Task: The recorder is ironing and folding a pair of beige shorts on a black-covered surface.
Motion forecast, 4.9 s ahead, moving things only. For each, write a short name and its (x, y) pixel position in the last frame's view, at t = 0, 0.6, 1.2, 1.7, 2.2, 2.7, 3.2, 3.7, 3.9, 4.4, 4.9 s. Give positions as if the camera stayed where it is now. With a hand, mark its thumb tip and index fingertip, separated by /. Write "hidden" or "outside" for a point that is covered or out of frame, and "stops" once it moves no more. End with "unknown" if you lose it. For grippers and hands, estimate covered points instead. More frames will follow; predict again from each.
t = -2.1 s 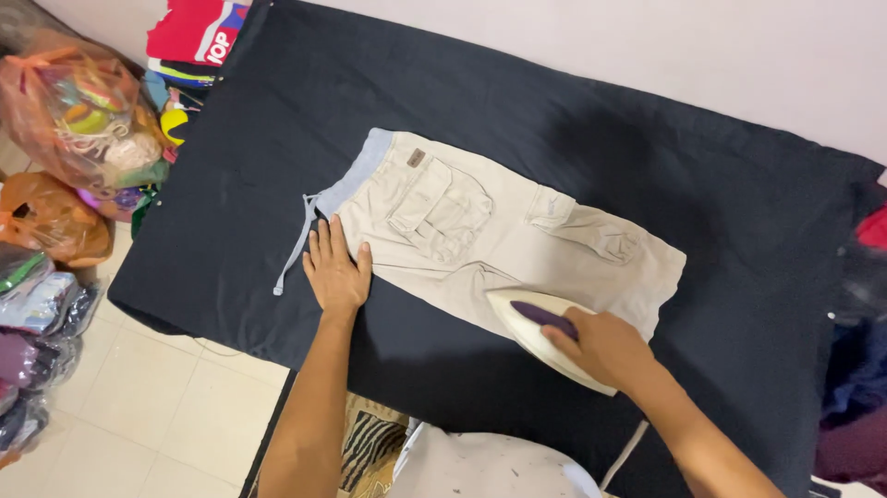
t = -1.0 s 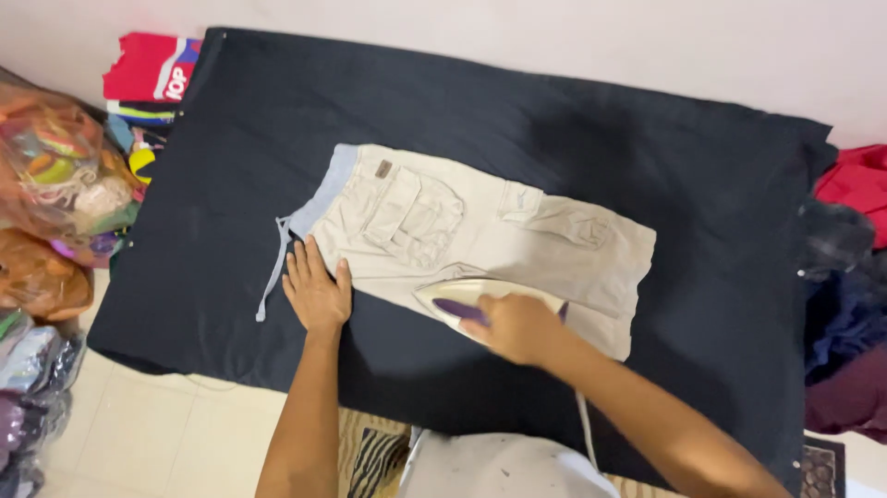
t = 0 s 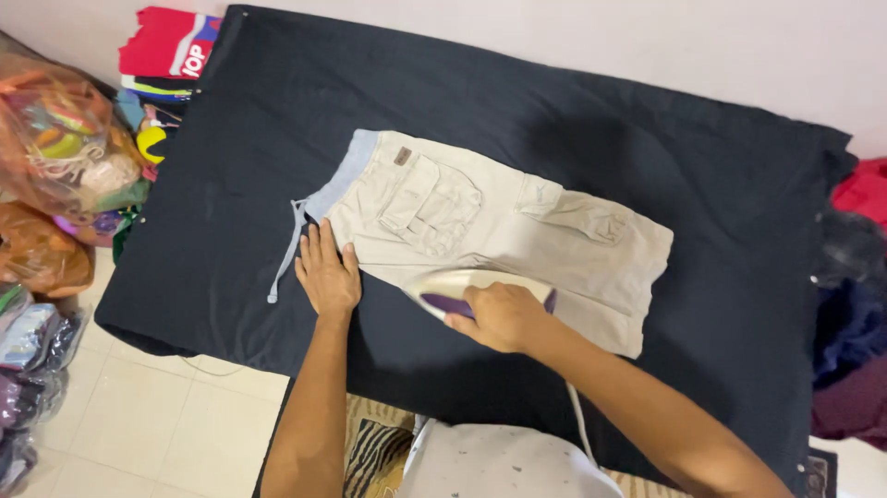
beige cargo shorts: (489, 238) (489, 238) (496, 235) (499, 256) (535, 278) (467, 261) (460, 261) (465, 260) (467, 263) (462, 263) (511, 278)
cream and purple iron: (480, 304) (742, 353) (754, 363) stops
left hand: (350, 246)/(324, 222) (398, 251)/(356, 214) (512, 240)/(487, 195) (525, 263)/(495, 218) (559, 285)/(541, 252) (414, 247)/(414, 247) (386, 216)/(375, 224) (420, 182)/(413, 182) (414, 189)/(404, 184) (373, 210)/(360, 210) (442, 314)/(424, 303)
right hand: (449, 320)/(477, 307) (745, 349)/(758, 349) (628, 290)/(653, 290) (637, 302)/(642, 290) (651, 295)/(641, 264) (493, 285)/(499, 258) (471, 301)/(483, 260) (473, 303)/(482, 263) (475, 303)/(483, 264) (502, 291)/(517, 258) (588, 252)/(596, 246)

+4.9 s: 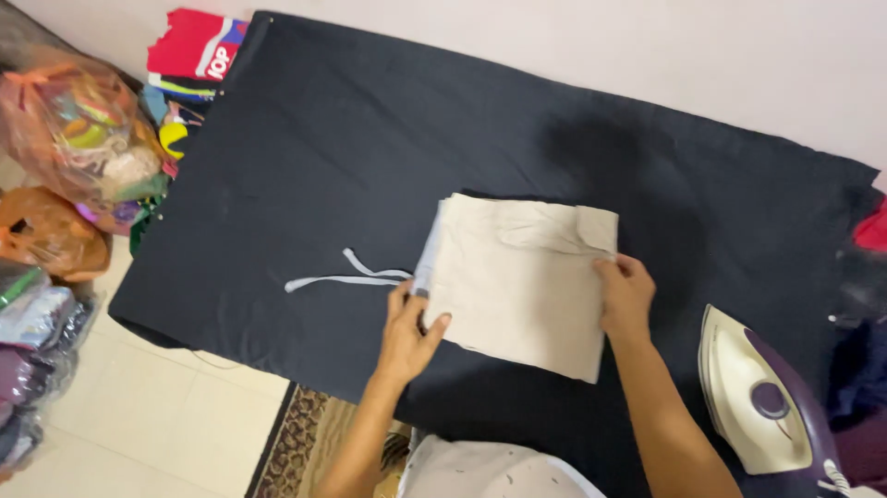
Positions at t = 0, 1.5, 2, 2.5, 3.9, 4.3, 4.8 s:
beige cargo shorts: (518, 284) (521, 286) (520, 283) (526, 280) (541, 283) (544, 285) (531, 285)
left hand: (446, 316)/(429, 304) (428, 300)/(424, 303) (427, 301)/(427, 297) (406, 275)/(398, 251) (494, 184)/(478, 206) (492, 186)/(443, 178) (478, 194)/(454, 191)
right hand: (599, 261)/(607, 255) (484, 192)/(494, 187) (481, 193)/(488, 193) (545, 233)/(565, 204) (599, 288)/(631, 277) (614, 286)/(634, 278) (606, 232)/(617, 241)

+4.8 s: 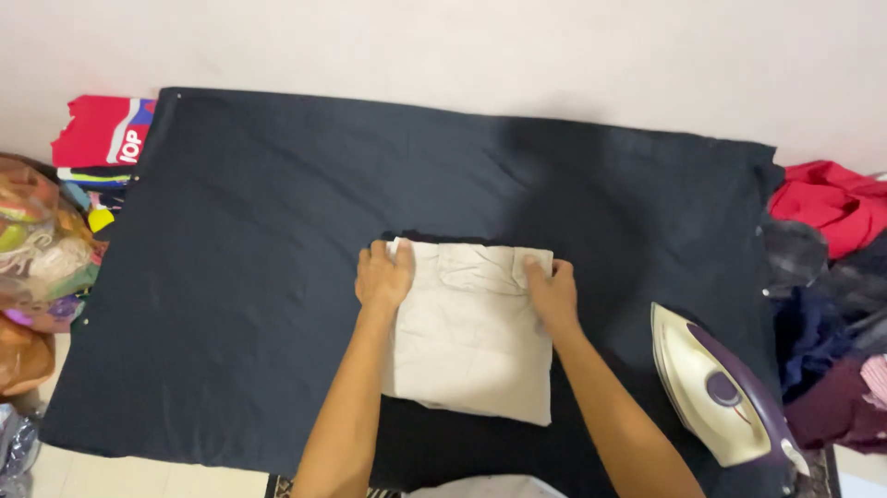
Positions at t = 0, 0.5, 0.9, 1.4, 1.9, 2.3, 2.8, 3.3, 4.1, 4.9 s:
cream and purple iron: (718, 389) (718, 389) (718, 389) (718, 389) (718, 389) (718, 389) (718, 389) (718, 389) (718, 389) (608, 336)
left hand: (405, 242)/(383, 241) (404, 235)/(393, 246) (479, 282)/(469, 248) (455, 310)/(425, 254) (392, 276)/(354, 256) (400, 261)/(390, 268) (406, 237)/(400, 245) (408, 236)/(403, 246) (371, 332)/(336, 315) (386, 336)/(359, 328)
right hand: (537, 257)/(551, 261) (542, 257)/(548, 264) (512, 282)/(529, 252) (479, 380)/(515, 313) (502, 298)/(525, 255) (495, 292)/(524, 251) (496, 295)/(521, 255) (497, 287)/(513, 249) (608, 315)/(644, 275) (609, 315)/(641, 307)

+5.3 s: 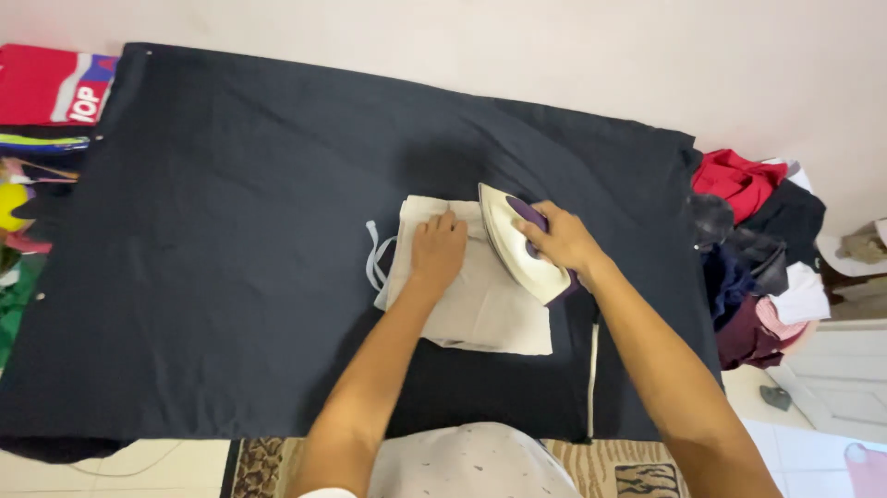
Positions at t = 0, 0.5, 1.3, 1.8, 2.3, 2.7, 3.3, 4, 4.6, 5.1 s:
cream and purple iron: (525, 246) (599, 291) (594, 291) (594, 291) (594, 291) (594, 291) (543, 235) (537, 234) (514, 250) (496, 233)
left hand: (458, 237)/(459, 233) (465, 236)/(465, 232) (456, 239)/(455, 237) (455, 239)/(456, 236) (454, 246)/(451, 246) (461, 234)/(453, 202) (493, 239)/(486, 205) (465, 228)/(458, 192) (457, 227)/(446, 196) (446, 229)/(437, 197)
right hand: (516, 224)/(531, 215) (595, 265)/(618, 245) (485, 246)/(485, 240) (478, 242)/(485, 243) (491, 255)/(483, 240) (605, 255)/(637, 243) (559, 215)/(556, 233) (539, 208)/(543, 226) (514, 224)/(526, 239) (492, 203)/(506, 223)

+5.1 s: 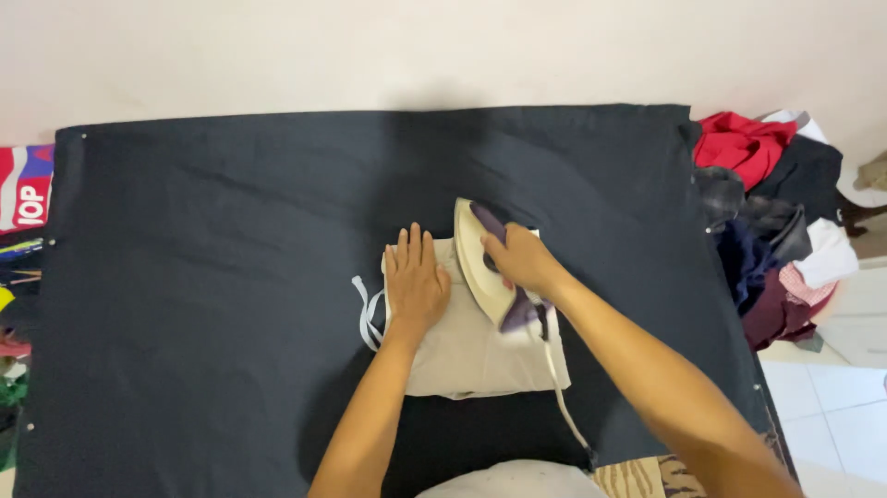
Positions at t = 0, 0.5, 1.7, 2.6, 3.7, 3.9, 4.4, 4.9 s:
cream and purple iron: (492, 266) (483, 284) (420, 259) (431, 309) (453, 269) (460, 262) (486, 270) (489, 271)
left hand: (438, 267)/(424, 233) (415, 261)/(406, 231) (384, 354)/(366, 353) (398, 242)/(392, 249) (383, 283)/(377, 273) (380, 274)/(374, 269) (384, 260)/(380, 259) (384, 249)/(378, 255)
right hand: (483, 237)/(502, 253) (477, 257)/(490, 272) (414, 229)/(429, 248) (433, 300)/(445, 313) (443, 265)/(467, 261) (458, 251)/(481, 256) (486, 272)/(501, 236) (418, 316)/(416, 309)

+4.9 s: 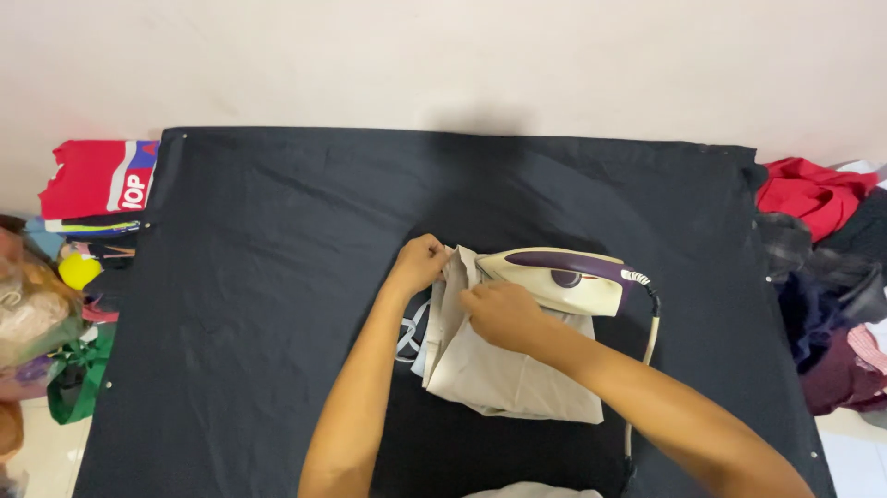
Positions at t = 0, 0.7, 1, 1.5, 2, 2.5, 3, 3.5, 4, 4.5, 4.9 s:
cream and purple iron: (559, 279) (559, 279) (559, 279) (559, 279) (559, 279) (558, 289) (563, 297) stops
left hand: (451, 250)/(444, 255) (454, 271)/(460, 264) (456, 276)/(458, 263) (458, 288)/(451, 288) (463, 310)/(445, 307) (467, 333)/(463, 315) (481, 343)/(478, 329) (445, 326)/(438, 332) (452, 354)/(444, 335) (451, 329)/(447, 333) (451, 337)/(442, 340)
right hand: (477, 316)/(476, 309) (483, 259)/(465, 239) (479, 261)/(458, 257) (480, 259)/(477, 254) (505, 263)/(503, 224) (541, 269)/(567, 273) (476, 301)/(490, 269) (503, 294)/(506, 271) (490, 301)/(484, 274) (487, 370)/(474, 351) (487, 370)/(481, 364)

